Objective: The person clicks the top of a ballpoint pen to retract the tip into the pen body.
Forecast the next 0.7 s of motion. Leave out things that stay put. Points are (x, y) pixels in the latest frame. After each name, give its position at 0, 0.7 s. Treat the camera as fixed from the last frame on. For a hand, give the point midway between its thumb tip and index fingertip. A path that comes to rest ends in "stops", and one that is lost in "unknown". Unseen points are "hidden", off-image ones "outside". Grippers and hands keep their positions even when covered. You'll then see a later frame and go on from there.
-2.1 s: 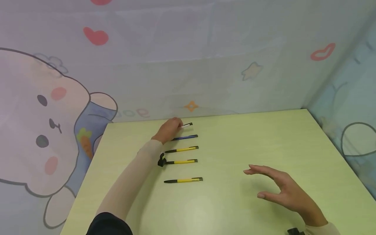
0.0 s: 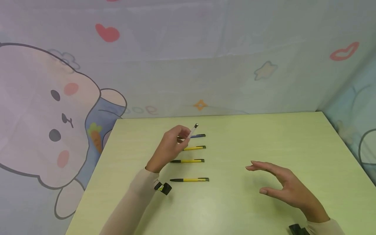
white ballpoint pen: (190, 136) (195, 145)
left hand: (189, 136) (195, 144)

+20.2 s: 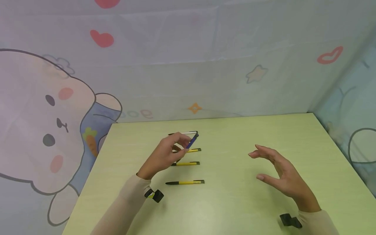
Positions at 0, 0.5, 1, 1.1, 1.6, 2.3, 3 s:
blue ballpoint pen: (189, 146) (191, 153) (199, 161) (200, 161) (205, 164) (207, 166) (211, 167)
left hand: (188, 145) (192, 150) (199, 156) (200, 156) (205, 159) (206, 159) (211, 160)

